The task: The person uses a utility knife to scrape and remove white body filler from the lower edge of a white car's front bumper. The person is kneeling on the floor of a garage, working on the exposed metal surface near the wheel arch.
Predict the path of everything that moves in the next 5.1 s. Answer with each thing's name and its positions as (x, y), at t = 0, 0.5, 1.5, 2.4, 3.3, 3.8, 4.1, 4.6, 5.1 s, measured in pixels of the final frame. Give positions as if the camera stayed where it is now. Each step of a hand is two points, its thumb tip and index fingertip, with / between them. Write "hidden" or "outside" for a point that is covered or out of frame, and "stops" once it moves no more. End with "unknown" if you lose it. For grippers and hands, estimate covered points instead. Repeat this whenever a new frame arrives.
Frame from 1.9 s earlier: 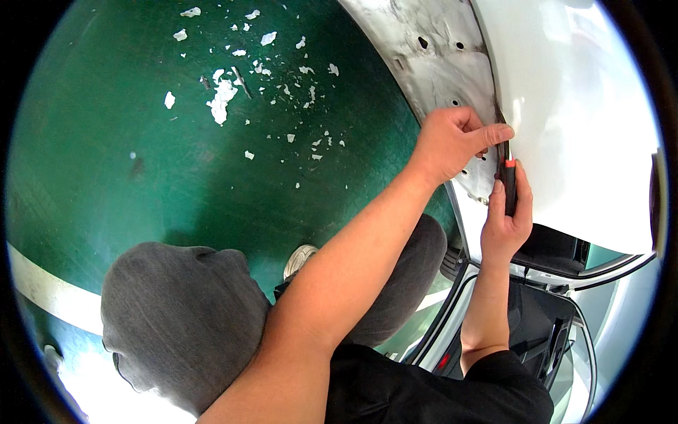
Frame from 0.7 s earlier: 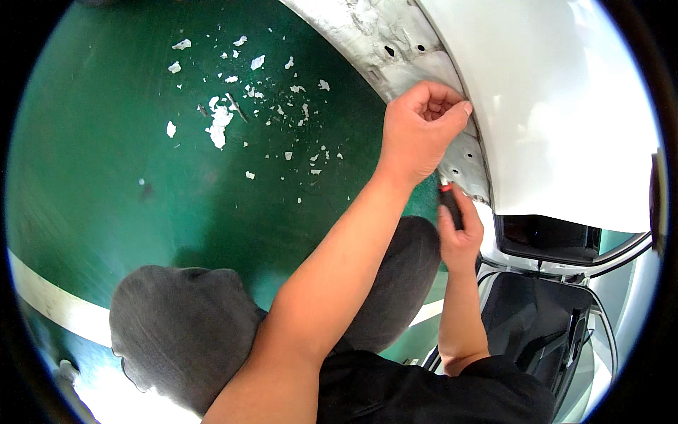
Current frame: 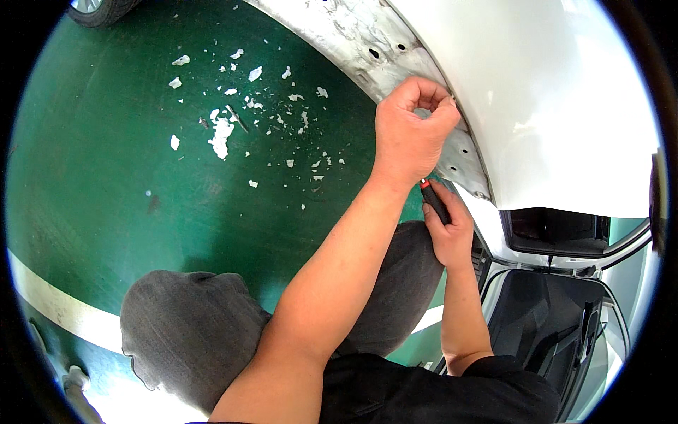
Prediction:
utility knife with black and red handle: (425, 185) (426, 183) (430, 193) (432, 191) (431, 193) (428, 175) (425, 163) (420, 140) (447, 97)
left hand: (451, 104)/(446, 103) (423, 91)/(422, 89) (448, 101)/(445, 102) (437, 91)/(433, 91) (399, 49)/(366, 15) (443, 111)/(414, 42) (440, 97)/(400, 26) outside outside
right hand: (425, 208)/(432, 183) (425, 207)/(434, 182) (426, 208)/(433, 182) (429, 216)/(439, 191) (429, 218)/(436, 192) (419, 203)/(422, 185) (412, 197)/(416, 184) (422, 172)/(426, 141) (445, 133)/(450, 93)

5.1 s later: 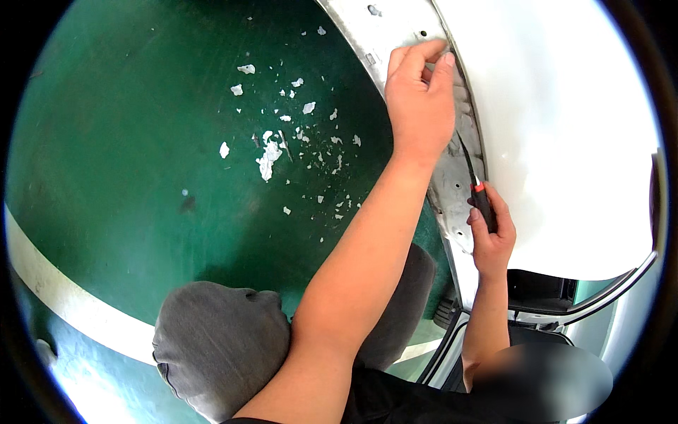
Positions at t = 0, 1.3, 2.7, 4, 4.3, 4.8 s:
utility knife with black and red handle: (479, 188) (490, 92) (484, 99) (483, 106) (485, 111) (484, 117)
left hand: (452, 60)/(439, 42) (480, 58)/(454, 64) (479, 70)/(453, 64) (483, 76)/(454, 80) (485, 79)/(455, 80) (480, 83)/(454, 76)
right hand: (471, 212)/(481, 186) (488, 129)/(498, 97) (483, 134)/(490, 95) (480, 144)/(491, 105) (481, 146)/(491, 110) (480, 153)/(490, 116)

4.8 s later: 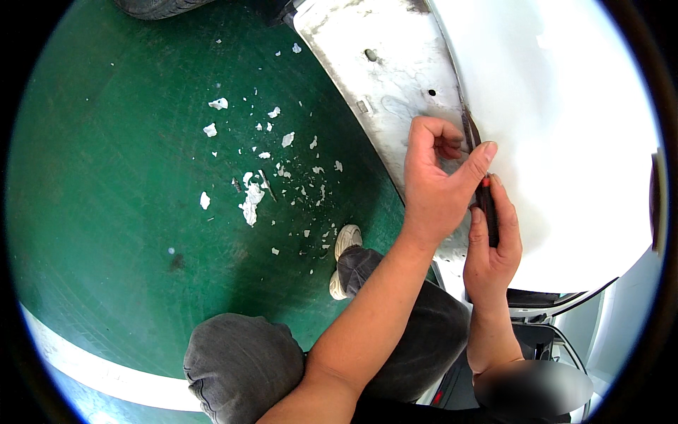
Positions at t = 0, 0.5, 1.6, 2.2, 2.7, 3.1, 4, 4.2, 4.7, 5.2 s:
utility knife with black and red handle: (484, 181) (477, 184) (483, 166) (485, 171) (484, 182) (484, 182) (486, 182) (487, 182) (486, 186) (420, 245)
left hand: (485, 145)/(456, 135) (457, 107)/(450, 103) (455, 104)/(451, 103) (455, 105)/(450, 104) (451, 114)/(446, 112) (443, 114)/(440, 113) (454, 109)/(450, 109) (454, 110)/(451, 111) (454, 112)/(449, 113) (453, 107)/(416, 42)
right hand: (476, 213)/(490, 179) (472, 215)/(481, 179) (480, 200)/(491, 162) (480, 205)/(492, 166) (477, 216)/(491, 178) (479, 215)/(490, 178) (482, 213)/(493, 176) (483, 212)/(494, 176) (481, 218)/(491, 184) (425, 268)/(428, 241)

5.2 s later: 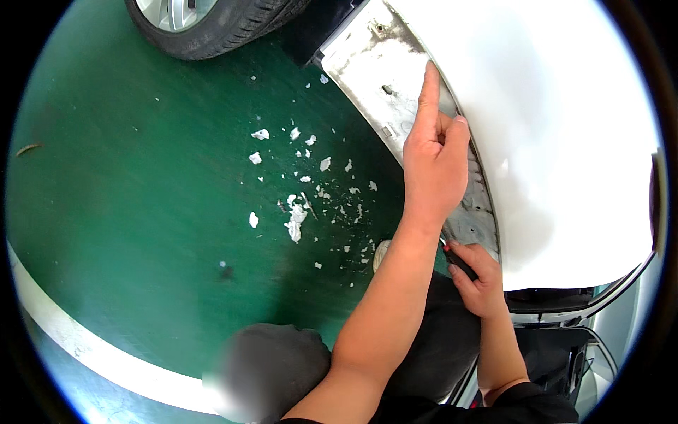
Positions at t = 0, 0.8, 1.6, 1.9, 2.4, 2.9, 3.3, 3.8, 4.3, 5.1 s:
utility knife with black and red handle: (446, 248) (422, 262) (408, 265) (417, 280) (401, 265) (387, 253) (455, 207) (483, 186) (484, 172) (485, 167)
left hand: (458, 124)/(421, 73) (447, 127)/(413, 70) (438, 109)/(388, 55) (433, 103)/(388, 43) (439, 146)/(398, 94) (385, 112)/(363, 87) (404, 130)/(399, 132) (449, 124)/(449, 126) (454, 125)/(455, 127) (477, 140)/(458, 131)
right hand: (452, 269)/(452, 243) (417, 273)/(408, 249) (422, 285)/(413, 259) (434, 300)/(421, 274) (394, 263)/(385, 248) (401, 264)/(387, 248) (457, 227)/(463, 203) (487, 212)/(492, 184) (488, 200)/(494, 168) (490, 197)/(494, 165)

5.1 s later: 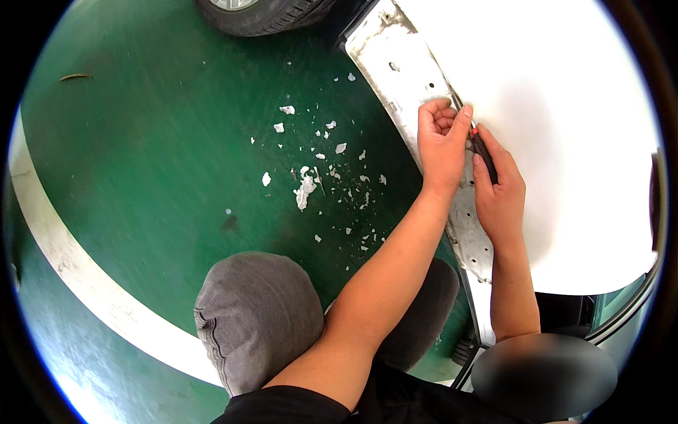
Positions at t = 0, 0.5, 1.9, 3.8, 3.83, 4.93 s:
utility knife with black and red handle: (474, 131) (474, 132) (476, 146) (478, 158) (478, 159) (479, 165)
left hand: (465, 106)/(452, 103) (469, 109)/(455, 108) (473, 123)/(460, 128) (477, 135)/(464, 138) (477, 135)/(464, 139) (479, 143)/(465, 143)
right hand: (479, 158)/(481, 128) (478, 159)/(480, 130) (479, 172)/(482, 142) (481, 183)/(484, 154) (481, 183)/(484, 155) (480, 188)/(484, 161)

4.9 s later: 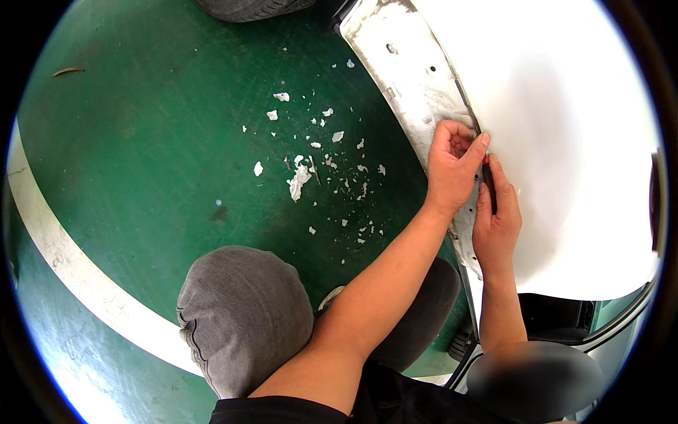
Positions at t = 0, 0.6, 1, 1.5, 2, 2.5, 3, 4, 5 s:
utility knife with black and red handle: (485, 161) (481, 168) (476, 163) (478, 162) (478, 145) (480, 136) (483, 149) (484, 160) (478, 131)
left hand: (486, 136)/(471, 136) (476, 130)/(462, 128) (458, 102)/(452, 104) stops
right hand: (485, 187)/(491, 157) (480, 191)/(485, 162) (473, 192)/(476, 163) (477, 195)/(480, 163) (479, 179)/(485, 144) (481, 169)/(486, 133) (483, 180)/(490, 146) (485, 190)/(490, 157) (481, 163)/(485, 127)

